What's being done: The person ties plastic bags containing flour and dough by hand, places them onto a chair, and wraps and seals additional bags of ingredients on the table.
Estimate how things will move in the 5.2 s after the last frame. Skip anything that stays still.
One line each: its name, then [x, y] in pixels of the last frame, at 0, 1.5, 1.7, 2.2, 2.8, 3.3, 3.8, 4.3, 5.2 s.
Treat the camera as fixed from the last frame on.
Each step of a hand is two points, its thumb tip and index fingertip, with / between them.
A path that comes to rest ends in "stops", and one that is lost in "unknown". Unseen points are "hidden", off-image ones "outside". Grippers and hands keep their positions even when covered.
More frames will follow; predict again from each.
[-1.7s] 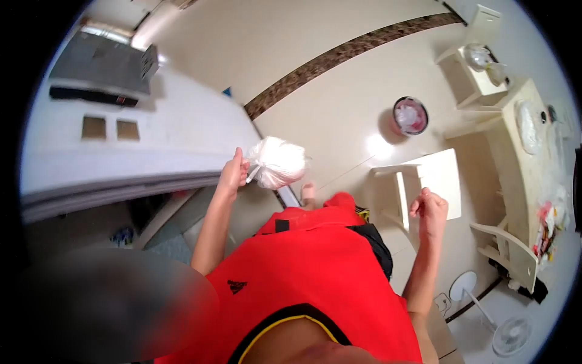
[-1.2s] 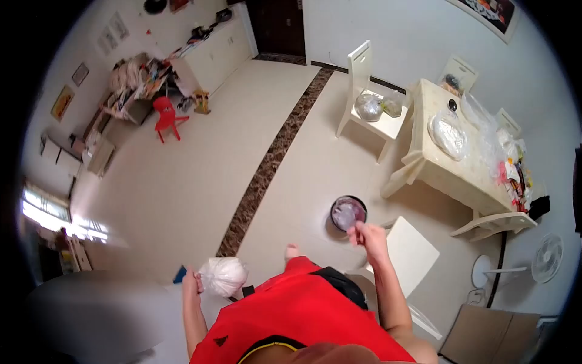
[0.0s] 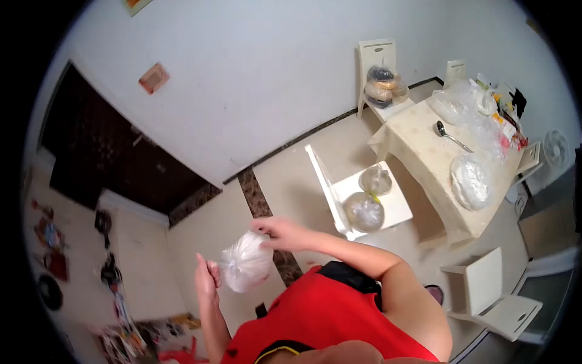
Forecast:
knotted bag of white flour: [246, 262] [417, 118] [423, 125] stops
clear bag of dark and beige grains: [381, 76] [381, 76] [381, 76] [381, 76] [383, 79] [391, 69] [436, 80] [455, 99] [458, 100]
left hand: [196, 253]/[212, 273] [318, 67]/[317, 70] [332, 58]/[332, 62] [366, 51]/[364, 53] [385, 65]/[382, 68] [397, 53]/[393, 54] [441, 55]/[438, 57] [463, 84]/[464, 88] [386, 75]/[383, 77]
right hand: [263, 245]/[252, 224] [420, 106]/[423, 108] [426, 112]/[430, 118] [430, 113]/[442, 114] [397, 61]/[402, 62] [398, 69]/[394, 79] [439, 81]/[434, 83] [451, 96]/[450, 104] [387, 76]/[388, 75]

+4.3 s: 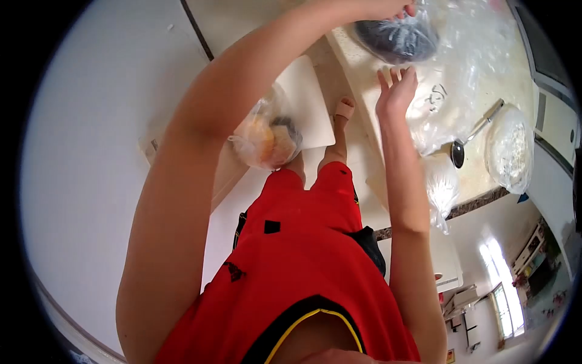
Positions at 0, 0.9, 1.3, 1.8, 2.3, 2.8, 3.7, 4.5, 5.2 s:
knotted bag of white flour: [440, 185] [440, 185] [440, 185] [440, 185] [440, 185] [440, 185] [440, 185] [440, 185] [429, 197]
large clear bag with yellow cornmeal: [267, 135] [240, 134] [235, 135] [229, 144] [228, 147] [250, 142] [253, 145] [294, 173] [301, 176]
left hand: [409, 1]/[414, 7] [247, 148]/[248, 150] [222, 163]/[227, 162] [248, 157]/[247, 152] [241, 200]/[243, 195] [251, 139]/[247, 139] [257, 161]/[256, 157] [406, 238]/[423, 220] [447, 213]/[451, 215]
right hand: [412, 68]/[409, 67] [249, 147]/[243, 140] [245, 149]/[243, 138] [215, 130]/[213, 119] [255, 171]/[248, 151] [251, 204]/[254, 192] [256, 212]/[257, 211] [265, 210]/[264, 203] [273, 214]/[270, 208]

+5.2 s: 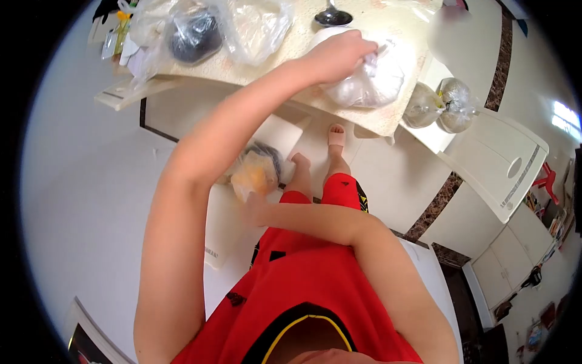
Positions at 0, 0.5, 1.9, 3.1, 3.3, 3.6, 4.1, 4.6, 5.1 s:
knotted bag of white flour: [362, 76] [363, 79] [235, 169] [222, 155] [227, 164] [227, 164] [242, 163] [233, 163] [233, 163]
large clear bag with yellow cornmeal: [255, 173] [250, 174] [225, 186] [214, 186] [212, 186] [208, 190] [206, 190] [210, 186] [198, 193]
left hand: [360, 57]/[373, 54] [369, 69]/[377, 61] [213, 177]/[211, 169] [205, 176]/[201, 170] [210, 183]/[208, 177] [212, 184]/[209, 179] [217, 177]/[215, 171] [188, 169]/[191, 171] [213, 218]/[209, 210]
right hand: [257, 220]/[255, 218] [251, 217]/[253, 218] [246, 221]/[249, 217] [232, 225]/[235, 222] [229, 225]/[233, 223] [226, 228]/[230, 227] [228, 228]/[229, 227] [229, 225]/[232, 224] [207, 222]/[207, 219]

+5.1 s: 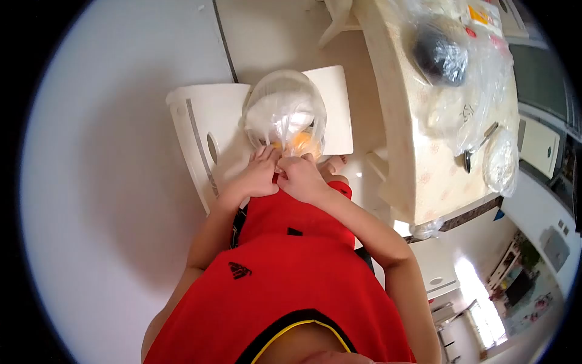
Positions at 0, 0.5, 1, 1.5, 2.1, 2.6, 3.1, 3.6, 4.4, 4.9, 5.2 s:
large clear bag with yellow cornmeal: [293, 135] [273, 148] [268, 150] [277, 151] [280, 147] [283, 142] stops
left hand: [276, 171]/[280, 159] [262, 173]/[262, 165] [282, 145]/[269, 127] [261, 137]/[269, 132] [262, 140]/[260, 140] [284, 151]/[287, 154] [265, 134]/[270, 135] [273, 130]/[273, 126] [273, 137]/[273, 134] [270, 135]/[266, 133] [271, 135]/[267, 133]
right hand: [282, 176]/[281, 172] [286, 149]/[284, 139] [283, 165]/[281, 162] [274, 128]/[270, 127] [258, 132]/[271, 133] [277, 109]/[277, 108] [268, 106]/[280, 109] [276, 125]/[266, 127] [275, 126]/[269, 128] [271, 126]/[266, 127] [269, 129]/[265, 127]

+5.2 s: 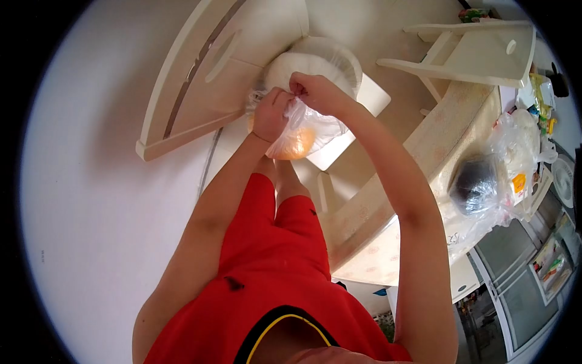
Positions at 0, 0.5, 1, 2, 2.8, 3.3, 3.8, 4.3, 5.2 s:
clear bag of dark and beige grains: [476, 185] [476, 185] [476, 185] [469, 177] [484, 196] [377, 172] [355, 120] [410, 160] [466, 197]
left hand: [292, 102]/[292, 97] [291, 124]/[292, 119] [295, 181]/[286, 183] [492, 199]/[499, 183] [520, 218]/[521, 206] [411, 181]/[408, 182] [365, 126]/[361, 119] [445, 179]/[445, 182] [487, 214]/[502, 211]
right hand: [298, 94]/[296, 90] [302, 93]/[294, 85] [347, 194]/[361, 183] [256, 295]/[253, 291] [279, 289]/[277, 283] [294, 289]/[290, 284] [296, 291]/[292, 286] [293, 289]/[288, 285] [238, 297]/[237, 292]

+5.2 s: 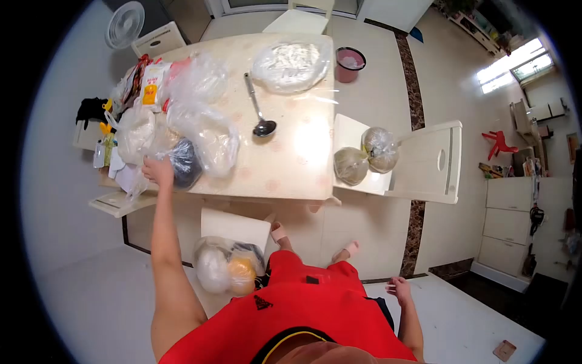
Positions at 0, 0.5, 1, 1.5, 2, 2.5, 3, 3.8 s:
clear bag of dark and beige grains: [180, 160] [197, 160] stops
left hand: [161, 158]/[148, 157] [324, 214]/[320, 216] [445, 109]/[440, 107] [454, 99]/[453, 99] [416, 111]/[416, 111] outside outside outside
right hand: [394, 279]/[391, 278] [452, 265]/[449, 267] [485, 227]/[483, 230] [493, 199]/[494, 199] [454, 39]/[452, 40] outside outside outside

